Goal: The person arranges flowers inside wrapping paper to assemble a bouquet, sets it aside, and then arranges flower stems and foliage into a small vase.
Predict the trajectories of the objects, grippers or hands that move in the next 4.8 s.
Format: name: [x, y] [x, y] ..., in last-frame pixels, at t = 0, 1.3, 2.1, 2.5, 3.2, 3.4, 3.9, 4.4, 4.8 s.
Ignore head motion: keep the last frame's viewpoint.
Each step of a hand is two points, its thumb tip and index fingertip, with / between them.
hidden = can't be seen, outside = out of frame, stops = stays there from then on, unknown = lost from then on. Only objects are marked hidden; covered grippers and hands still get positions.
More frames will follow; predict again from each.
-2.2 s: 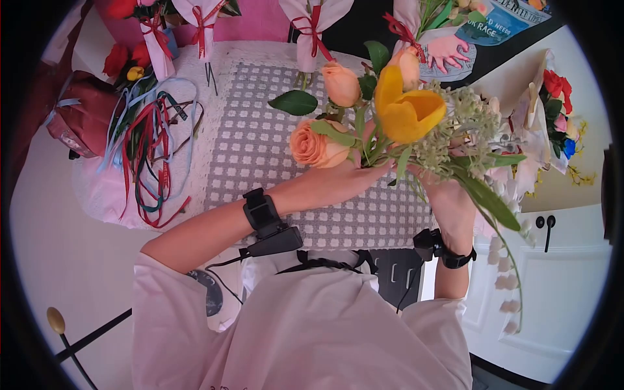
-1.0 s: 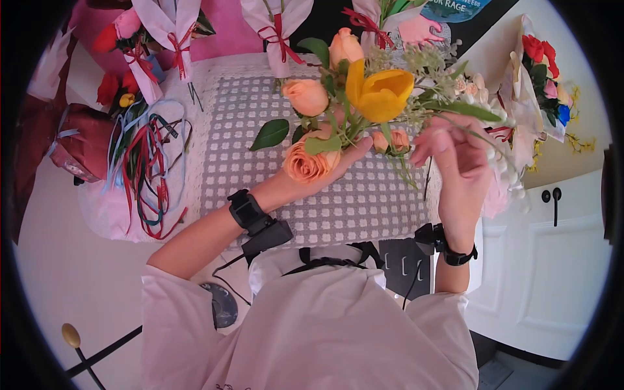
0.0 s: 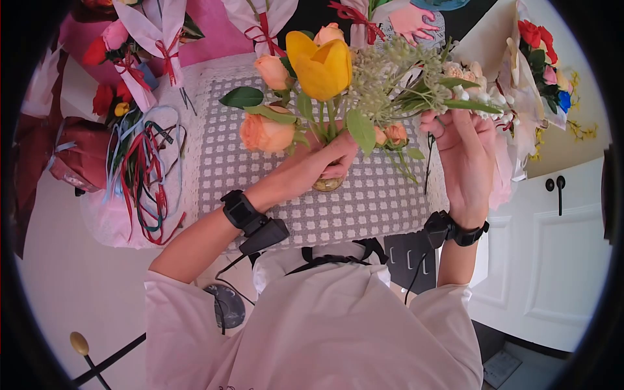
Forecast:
small glass vase with tulip, peach roses and greenery: [328, 115] [324, 109] [329, 113] [333, 114] [338, 114] [337, 114] [332, 121] [333, 124] [335, 130]
lily of the valley sprig with long leaves: [458, 102] [457, 133] [460, 145] [462, 140] [455, 141] [454, 139] [457, 114] [457, 95] [443, 79]
left hand: [352, 138]/[348, 155] [354, 125]/[342, 153] [355, 129]/[341, 164] [358, 130]/[346, 162] [353, 132]/[350, 159] [355, 129]/[350, 162] [358, 140]/[344, 165] [359, 142]/[356, 161] [364, 144]/[349, 168]
right hand: [462, 103]/[443, 90] [436, 120]/[432, 104] [400, 138]/[414, 98] [385, 139]/[405, 114] [396, 137]/[414, 113] [402, 136]/[418, 110] [403, 128]/[409, 108] [415, 115]/[404, 116] [418, 103]/[424, 104]

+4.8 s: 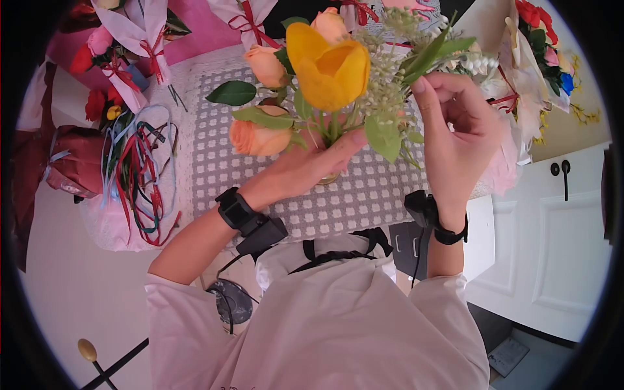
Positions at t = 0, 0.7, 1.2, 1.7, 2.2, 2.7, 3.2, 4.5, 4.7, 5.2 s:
small glass vase with tulip, peach roses and greenery: [328, 115] [307, 93] [309, 92] [310, 94] [341, 103] [312, 93] [323, 93] [329, 92] [324, 94] [317, 89]
cream rose with dark leaves: hidden [444, 101] [444, 101] [439, 102] [490, 87] [512, 95] [496, 67] [477, 69] [439, 60] [426, 58]
lily of the valley sprig with long leaves: [441, 55] [402, 25] [396, 18] [395, 20] [389, 4] [410, 33] [421, 47] [423, 46] hidden hidden
left hand: [360, 129]/[345, 156] [355, 119]/[335, 137] [351, 118]/[332, 131] [352, 123]/[335, 131] [357, 145]/[351, 120] [348, 139]/[353, 129] [352, 145]/[351, 132] [350, 148]/[347, 137] [353, 148]/[358, 127] [351, 141]/[360, 120]
right hand: [415, 81]/[422, 82] [417, 163]/[421, 162] [422, 167]/[437, 163] [434, 154]/[437, 161] [460, 155]/[458, 158] [449, 129]/[434, 125] [381, 107]/[384, 99] [368, 122]/[358, 111] [359, 125]/[352, 114] [352, 120]/[356, 114]

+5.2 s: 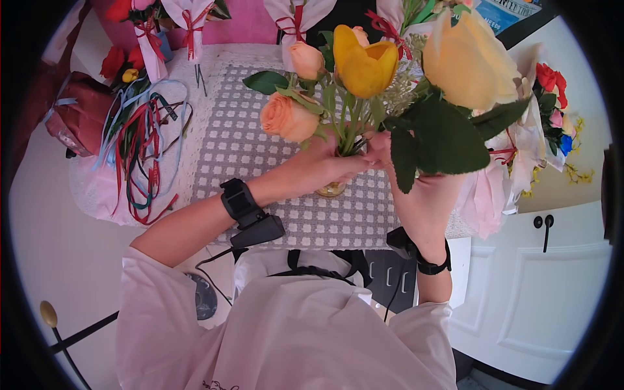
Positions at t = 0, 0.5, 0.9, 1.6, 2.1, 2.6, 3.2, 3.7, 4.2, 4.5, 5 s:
small glass vase with tulip, peach roses and greenery: [347, 109] [349, 118] [351, 120] [359, 120] [359, 122] [345, 141] [363, 156] [373, 159] [368, 160] [375, 157] [387, 150]
cream rose with dark leaves: [453, 107] [441, 117] [451, 131] [499, 154] [533, 181] [505, 187] [477, 94] [472, 103] [489, 109] [504, 117] [512, 117]
lily of the valley sprig with long leaves: hidden hidden hidden [458, 102] [460, 110] [478, 165] [473, 203] [468, 225] [466, 230] [470, 228] [475, 202]
left hand: [368, 164]/[378, 147] [368, 170]/[374, 157] [366, 169]/[379, 150] [372, 166]/[374, 153] [367, 173]/[370, 163] [371, 192]/[372, 178] [375, 209]/[382, 182] [370, 217]/[359, 196] [369, 215]/[363, 202] [371, 217]/[367, 196] [375, 202]/[370, 190]
right hand: [378, 146]/[383, 141] [387, 153]/[387, 144] [375, 166]/[379, 156] [405, 150]/[409, 146] [459, 171]/[469, 162] [456, 186]/[454, 173] [433, 166]/[434, 156] [435, 169]/[432, 160] [355, 78]/[351, 74] [467, 130]/[454, 123] [464, 196]/[464, 184]

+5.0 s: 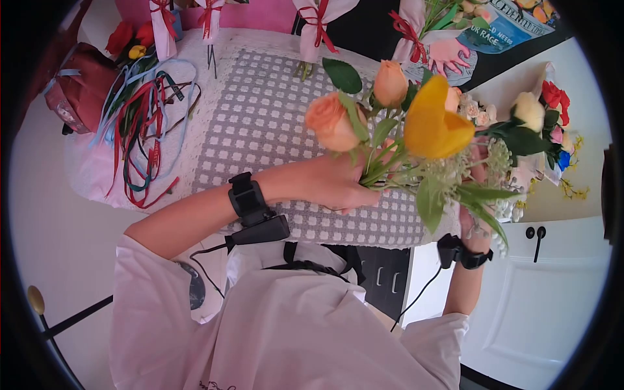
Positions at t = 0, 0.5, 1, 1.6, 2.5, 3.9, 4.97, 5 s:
small glass vase with tulip, peach roses and greenery: [402, 148] [417, 139] [382, 108] [369, 106] [374, 107] [395, 107] [397, 115] [396, 114]
cream rose with dark leaves: [517, 129] [516, 146] [549, 161] [545, 155] [519, 155] [468, 133] [467, 142] [467, 141]
lily of the valley sprig with long leaves: [483, 205] [485, 189] [382, 35] [267, 27] [299, 63] [423, 166] [460, 188] [460, 188]
left hand: [387, 198]/[381, 186] [393, 173]/[360, 170] [384, 173]/[361, 166] [369, 168]/[350, 169] [376, 170]/[365, 165] [383, 160]/[382, 167] [375, 157]/[379, 144] [378, 157]/[382, 143]
right hand: [466, 200]/[466, 188] [474, 194]/[468, 164] [517, 165]/[519, 148] [480, 148]/[474, 140] [438, 156]/[446, 141] [404, 151]/[406, 137] [409, 181]/[414, 165] [409, 179]/[414, 163]

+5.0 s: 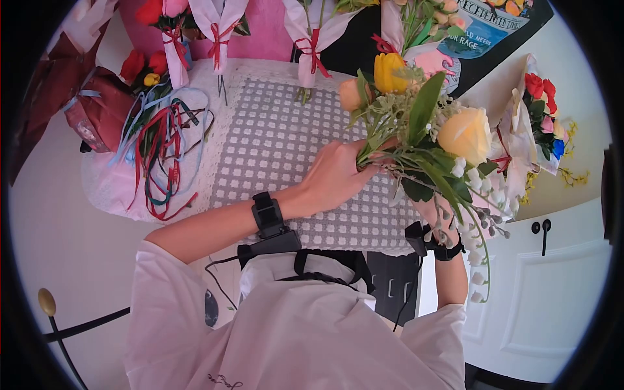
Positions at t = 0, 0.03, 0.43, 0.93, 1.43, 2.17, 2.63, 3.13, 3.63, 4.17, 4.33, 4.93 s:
small glass vase with tulip, peach roses and greenery: [385, 127] [384, 127] [380, 124] [380, 124] [374, 124] [370, 133] [369, 138] [380, 141] [386, 145] [381, 144] [379, 144] [385, 139]
cream rose with dark leaves: [456, 144] [456, 144] [467, 146] [465, 148] [457, 131] [459, 125] [461, 127] [471, 130] [464, 128] [470, 138] [469, 135] [476, 125]
lily of the valley sprig with long leaves: [449, 185] [448, 185] [452, 183] [454, 183] [459, 171] [465, 172] [464, 173] [468, 180] [471, 183] [466, 191] [465, 191] [475, 185]
left hand: [370, 165]/[372, 154] [372, 165]/[374, 153] [372, 162]/[373, 149] [370, 163]/[368, 148] [381, 163]/[377, 157] [386, 164]/[372, 168] [384, 166]/[366, 175] [382, 173]/[367, 170] [379, 173]/[363, 173] [382, 174]/[372, 167] stops
right hand: [406, 187]/[409, 173] [406, 185]/[409, 170] [408, 183]/[407, 176] [418, 188]/[420, 178] [403, 169]/[403, 159] [417, 182]/[422, 160] [464, 271]/[473, 252] [486, 145]/[476, 116] [479, 146]/[463, 96] [472, 160]/[460, 119] [467, 155]/[460, 112] [471, 144]/[472, 102]

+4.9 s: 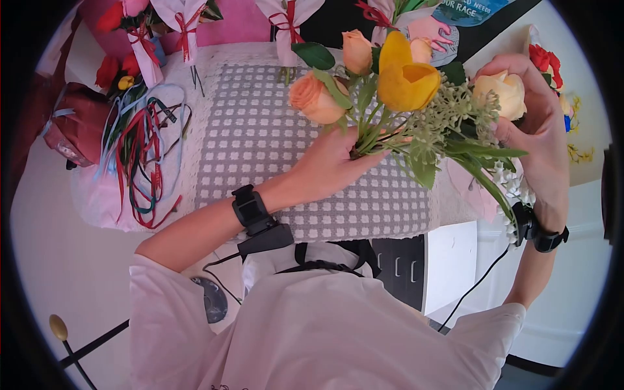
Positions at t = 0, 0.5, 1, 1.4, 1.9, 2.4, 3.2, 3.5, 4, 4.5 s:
small glass vase with tulip, peach roses and greenery: [380, 117] [381, 116] [381, 123] [400, 142] [412, 165] [413, 159] [410, 150] [403, 151] [395, 141] [397, 131]
cream rose with dark leaves: [489, 101] [504, 90] [554, 94] [520, 115] [534, 105] [531, 123] [506, 116] [509, 118] [506, 99] [512, 105]
lily of the valley sprig with long leaves: [486, 168] [486, 163] [481, 197] [474, 237] [454, 283] [453, 284] [458, 270] [454, 266] [448, 258] [454, 245]
left hand: [381, 157]/[373, 150] [380, 157]/[374, 158] [381, 164]/[359, 165] [383, 188]/[359, 184] [376, 206]/[359, 196] [380, 200]/[366, 192] [379, 196]/[363, 189] [383, 191]/[363, 185] [377, 194]/[368, 184] [377, 192]/[384, 175]
right hand: [485, 124]/[483, 74] [513, 90]/[521, 49] [579, 106]/[571, 88] [539, 114]/[531, 91] [559, 101]/[552, 83] [557, 124]/[548, 91] [524, 140]/[510, 63] [526, 142]/[520, 72] [523, 137]/[518, 82] [465, 163]/[461, 162]

